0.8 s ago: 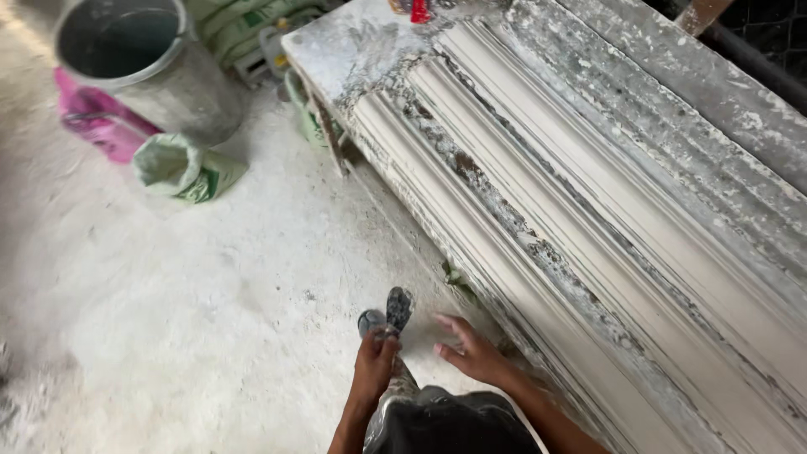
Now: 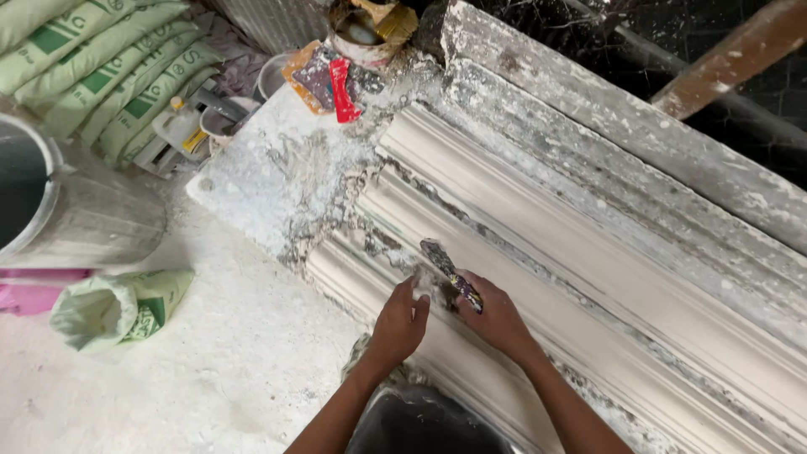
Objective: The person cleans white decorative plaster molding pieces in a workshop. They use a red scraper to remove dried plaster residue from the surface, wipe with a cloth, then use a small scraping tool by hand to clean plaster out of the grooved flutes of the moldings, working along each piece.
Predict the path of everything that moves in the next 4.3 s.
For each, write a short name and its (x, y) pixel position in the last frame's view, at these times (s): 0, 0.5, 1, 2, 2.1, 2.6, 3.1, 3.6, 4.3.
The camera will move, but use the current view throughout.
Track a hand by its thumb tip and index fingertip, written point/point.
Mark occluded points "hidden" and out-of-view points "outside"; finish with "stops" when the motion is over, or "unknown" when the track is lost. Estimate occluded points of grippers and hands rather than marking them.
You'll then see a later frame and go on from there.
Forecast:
small metal putty knife with purple handle: (453, 275) (441, 235) (430, 227) (446, 237) (447, 240) (415, 220) (419, 217) (412, 232) (359, 191)
left hand: (426, 298)/(417, 277) (416, 239)/(420, 218) (408, 237)/(410, 225) (421, 247)/(423, 234) (418, 248)/(420, 232) (399, 237)/(403, 220) (393, 228)/(397, 211) (410, 244)/(424, 263) (349, 208)/(351, 192)
right hand: (459, 299)/(460, 269) (441, 246)/(444, 231) (437, 232)/(432, 219) (455, 242)/(448, 224) (451, 244)/(444, 228) (428, 231)/(423, 217) (421, 220)/(416, 204) (412, 245)/(414, 248) (483, 351)/(499, 341)

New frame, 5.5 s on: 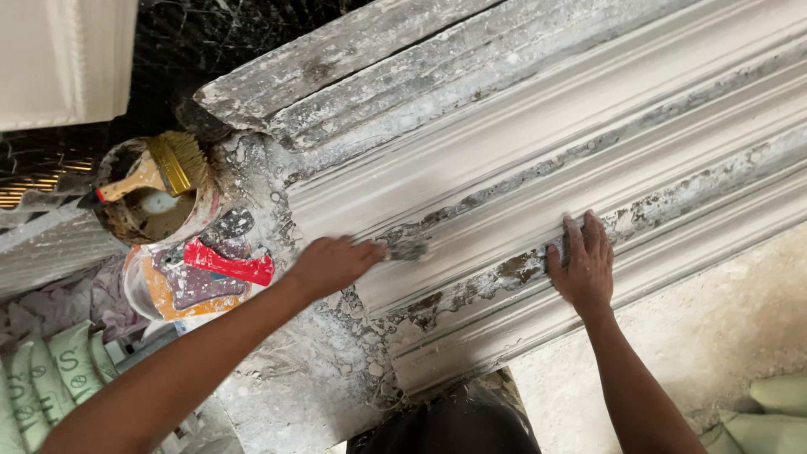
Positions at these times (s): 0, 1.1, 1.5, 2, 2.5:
small metal putty knife with purple handle: (385, 252) (497, 196) (507, 184) (543, 167) (624, 131)
left hand: (358, 260)/(381, 245) (477, 204)/(485, 193) (491, 191)/(500, 179) (519, 174)/(540, 158) (615, 136)/(620, 130)
right hand: (553, 250)/(568, 216) (532, 253)/(552, 219) (557, 253)/(569, 221) (692, 176)/(711, 147) (693, 177)/(714, 146)

